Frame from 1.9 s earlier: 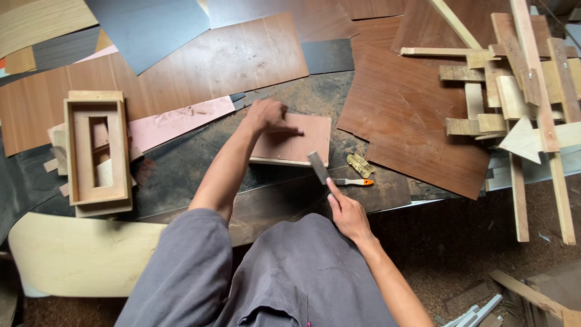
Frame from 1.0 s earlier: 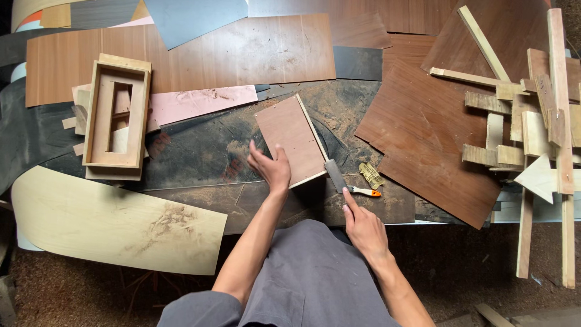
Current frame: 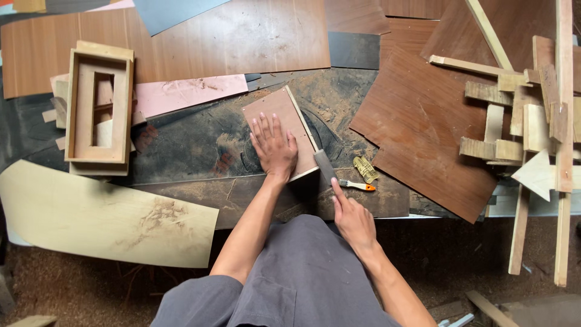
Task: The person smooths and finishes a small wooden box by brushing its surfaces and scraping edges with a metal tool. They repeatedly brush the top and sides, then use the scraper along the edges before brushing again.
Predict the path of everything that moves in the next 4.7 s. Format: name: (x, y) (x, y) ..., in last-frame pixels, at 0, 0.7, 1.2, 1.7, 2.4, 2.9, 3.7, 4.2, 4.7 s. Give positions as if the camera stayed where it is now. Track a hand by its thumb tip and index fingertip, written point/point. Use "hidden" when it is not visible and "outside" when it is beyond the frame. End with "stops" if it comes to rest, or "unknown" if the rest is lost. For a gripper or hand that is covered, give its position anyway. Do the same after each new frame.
small closed plywood box: (282, 134) (281, 131) (280, 128) (279, 131) (277, 123) (281, 127) stops
flat metal file: (326, 169) (325, 164) (330, 167) (332, 177) (331, 163) (330, 170) (329, 171) (320, 152) (323, 156)
left hand: (289, 132)/(274, 114) (288, 131)/(272, 112) (287, 129)/(270, 111) (286, 132)/(270, 113) (265, 140)/(259, 145) (269, 135)/(268, 142) (286, 131)/(268, 132) stops
right hand: (333, 198)/(332, 176) (334, 196)/(333, 173) (340, 200)/(339, 178) (341, 202)/(338, 180) (336, 194)/(337, 173) (335, 196)/(336, 174) (332, 193)/(333, 170) (327, 183)/(328, 161) (327, 188)/(329, 166)

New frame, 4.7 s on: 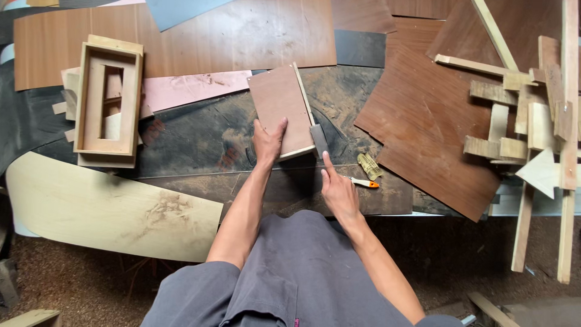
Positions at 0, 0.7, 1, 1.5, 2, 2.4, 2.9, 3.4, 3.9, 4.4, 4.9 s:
flat metal file: (320, 144) (324, 153) (324, 151) (321, 152) (321, 153) (323, 154) (325, 154) (323, 158) (321, 151) (319, 128) (314, 127)
right hand: (324, 175)/(326, 153) (327, 182)/(329, 159) (326, 178)/(329, 156) (328, 183)/(329, 159) (327, 183)/(328, 160) (327, 185)/(328, 162) (329, 188)/(331, 165) (327, 186)/(328, 163) (324, 178)/(326, 155) (322, 156)/(323, 136) (320, 157)/(322, 136)

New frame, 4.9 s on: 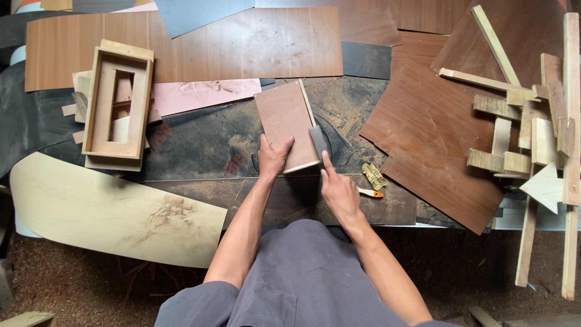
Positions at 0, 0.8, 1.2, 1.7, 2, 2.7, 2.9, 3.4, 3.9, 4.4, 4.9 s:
small closed plywood box: (287, 127) (290, 128) (291, 129) (295, 135) stops
flat metal file: (320, 144) (327, 168) (325, 154) (327, 153) (325, 148) (323, 136) (324, 155) (322, 129) (329, 162) (335, 168) (333, 176)
left hand: (294, 138)/(276, 137) (294, 139)/(277, 137) (294, 138)/(277, 135) (297, 143)/(280, 141) (297, 143)/(280, 140) (298, 143)/(280, 141) (298, 144)/(281, 141) (295, 146)/(279, 141) (291, 130)/(263, 114) (298, 113)/(264, 99) (297, 110)/(262, 98)
right hand: (324, 174)/(327, 153) (331, 196)/(334, 173) (327, 183)/(330, 162) (329, 182)/(333, 160) (327, 181)/(332, 160) (324, 166)/(328, 144) (325, 183)/(329, 161) (324, 157)/(329, 136) (334, 188)/(337, 166) (340, 200)/(342, 180) (341, 210)/(344, 190)

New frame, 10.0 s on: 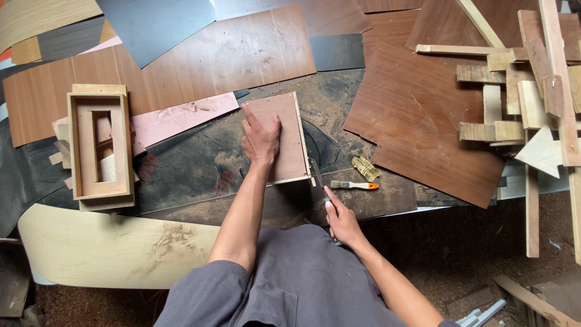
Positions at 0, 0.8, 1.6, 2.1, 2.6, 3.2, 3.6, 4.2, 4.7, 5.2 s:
small closed plywood box: (277, 139) (279, 137) (271, 139) (281, 148) (285, 146) (319, 147) (317, 149) (336, 152) (325, 155) (311, 147)
flat metal file: (318, 176) (331, 192) (343, 164) (343, 164) (317, 160) (322, 158) (304, 174) (323, 180) (313, 182) (309, 188)
left hand: (276, 117)/(239, 103) (276, 113)/(239, 112) (237, 134)/(242, 144) (235, 172)/(227, 173) (261, 120)/(253, 116) (323, 173)/(296, 157) (260, 143)/(257, 133) (281, 156)/(282, 151) (304, 131)/(299, 109) (281, 136)/(271, 129)
right hand: (326, 202)/(324, 184) (344, 224)/(342, 203) (348, 197)/(350, 177) (346, 195)/(349, 172) (328, 193)/(327, 170) (336, 195)/(334, 170) (328, 209)/(318, 186) (346, 213)/(337, 193) (358, 211)/(333, 191) (351, 202)/(325, 187)

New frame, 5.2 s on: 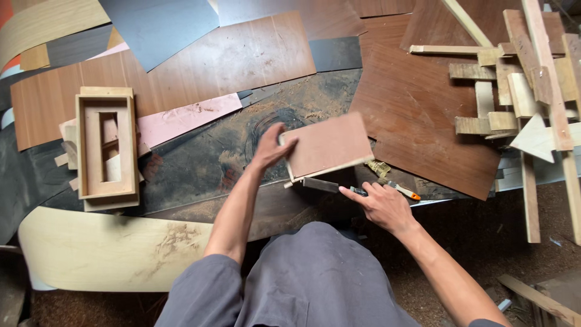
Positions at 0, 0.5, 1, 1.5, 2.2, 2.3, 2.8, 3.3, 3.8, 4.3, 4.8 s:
small closed plywood box: (327, 147) (271, 131) (262, 105) (261, 103) (262, 99) (263, 99) (268, 102) (276, 108) (271, 107) stops
flat metal file: (323, 186) (336, 140) (315, 134) (312, 135) (317, 127) (316, 128) (311, 136) (323, 130) (304, 128) stops
left hand: (296, 138)/(285, 132) (278, 156)/(270, 160) (266, 117)/(260, 123) (256, 110)/(256, 128) (257, 108)/(257, 129) (257, 109)/(257, 130) (263, 111)/(258, 127) (268, 113)/(261, 126) (271, 112)/(262, 132) stops
right hand: (363, 199)/(338, 185) (347, 172)/(344, 152) (332, 163)/(328, 146) (327, 157)/(322, 141) (335, 143)/(325, 131) (333, 146)/(325, 133) (321, 156)/(319, 144) (327, 159)/(333, 138) (313, 161)/(312, 141) stops

